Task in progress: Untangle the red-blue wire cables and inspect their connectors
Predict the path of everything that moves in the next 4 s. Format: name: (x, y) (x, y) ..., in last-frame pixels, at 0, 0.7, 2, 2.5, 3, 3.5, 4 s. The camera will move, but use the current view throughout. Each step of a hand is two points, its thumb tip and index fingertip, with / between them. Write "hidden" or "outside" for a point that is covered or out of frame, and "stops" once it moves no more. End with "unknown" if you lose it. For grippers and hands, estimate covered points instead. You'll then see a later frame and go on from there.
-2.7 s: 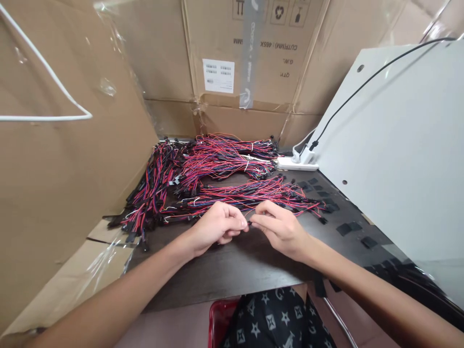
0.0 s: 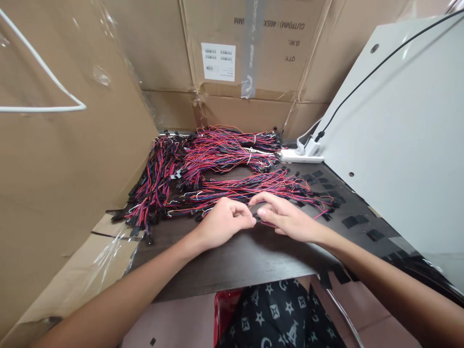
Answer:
red-blue wire cable with black connectors: (256, 218) (254, 214) (251, 218) (256, 222) (252, 219) (252, 219) (238, 242)
left hand: (257, 222)/(252, 230) (258, 213)/(251, 224) (250, 228)/(249, 229) (256, 226)/(253, 230) (250, 220)/(247, 227) (249, 223)/(245, 231) (226, 247)/(233, 258)
right hand: (255, 212)/(253, 212) (259, 211)/(255, 216) (263, 224)/(258, 229) (265, 227)/(264, 234) (311, 224)/(321, 241) (315, 218)/(315, 230) (301, 230)/(297, 238)

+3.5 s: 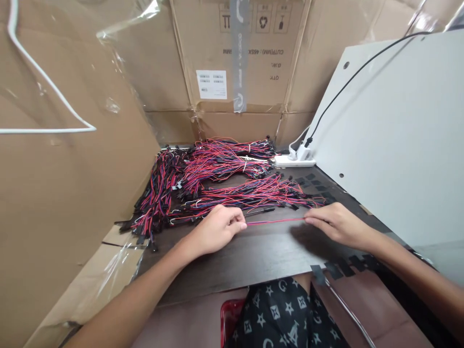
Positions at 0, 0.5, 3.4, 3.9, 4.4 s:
red-blue wire cable with black connectors: (249, 223) (238, 246) (244, 212) stops
left hand: (245, 227)/(241, 234) (225, 250)/(232, 260) (158, 163)/(164, 156) (180, 173)/(185, 171) (207, 195)/(213, 199)
right hand: (305, 219)/(307, 230) (294, 230)/(292, 239) unknown

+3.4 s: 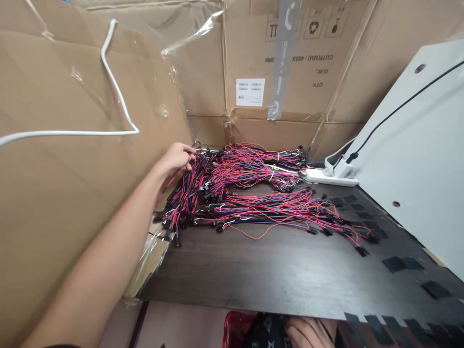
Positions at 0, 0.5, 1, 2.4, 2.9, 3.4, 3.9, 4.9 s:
left hand: (192, 162)/(197, 156) (209, 174)/(214, 172) (232, 199)/(236, 204) (203, 191)/(214, 189) (218, 188)/(217, 189) (213, 187)/(220, 184) (210, 180)/(215, 179) (213, 185)/(220, 187)

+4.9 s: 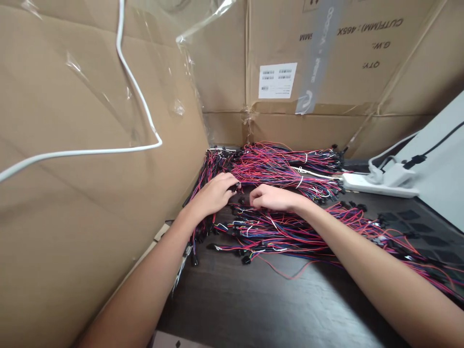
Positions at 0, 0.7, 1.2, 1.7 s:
left hand: (232, 190)/(240, 192) (234, 190)/(238, 191) (242, 206)/(247, 189) (235, 198)/(244, 192)
right hand: (256, 207)/(256, 211) (252, 217)/(239, 214) (254, 226)/(242, 225) (265, 207)/(257, 210)

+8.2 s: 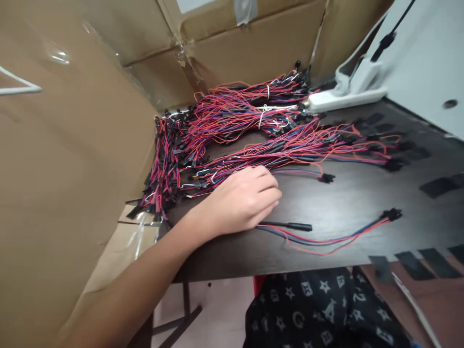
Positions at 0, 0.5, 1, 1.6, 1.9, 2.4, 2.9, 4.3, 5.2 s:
red-blue wire cable with black connectors: (262, 227) (276, 214) (274, 210) (260, 214) (255, 206) (261, 222) (244, 224) (276, 224) (254, 223)
left hand: (280, 201)/(276, 202) (271, 214)/(265, 222) (267, 207)/(263, 220) (250, 196)/(245, 204) (253, 190)/(252, 197) (418, 220)/(365, 231) (376, 219)/(337, 215) (361, 224)/(341, 233) (329, 221)/(329, 232)

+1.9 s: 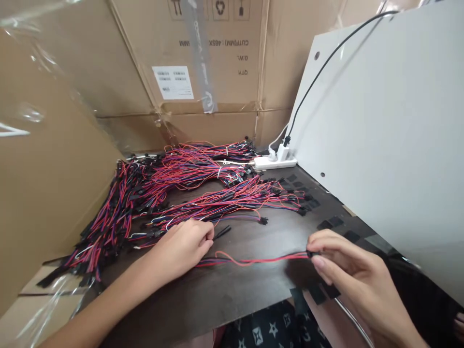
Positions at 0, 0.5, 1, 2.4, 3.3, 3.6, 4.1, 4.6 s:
red-blue wire cable with black connectors: (203, 261) (199, 277) (188, 281) (221, 278) (203, 279) (209, 276) (210, 275) (205, 276)
left hand: (206, 243)/(205, 250) (292, 262)/(276, 274) (279, 263)/(263, 262) (274, 269)/(267, 279) (260, 269)/(262, 279) stops
right hand: (313, 259)/(310, 256) (280, 254)/(274, 257) (266, 258)/(262, 257) (301, 257)/(298, 253) (276, 262)/(270, 269) (320, 243)/(310, 236) outside/(394, 234) (427, 247)/(376, 208)

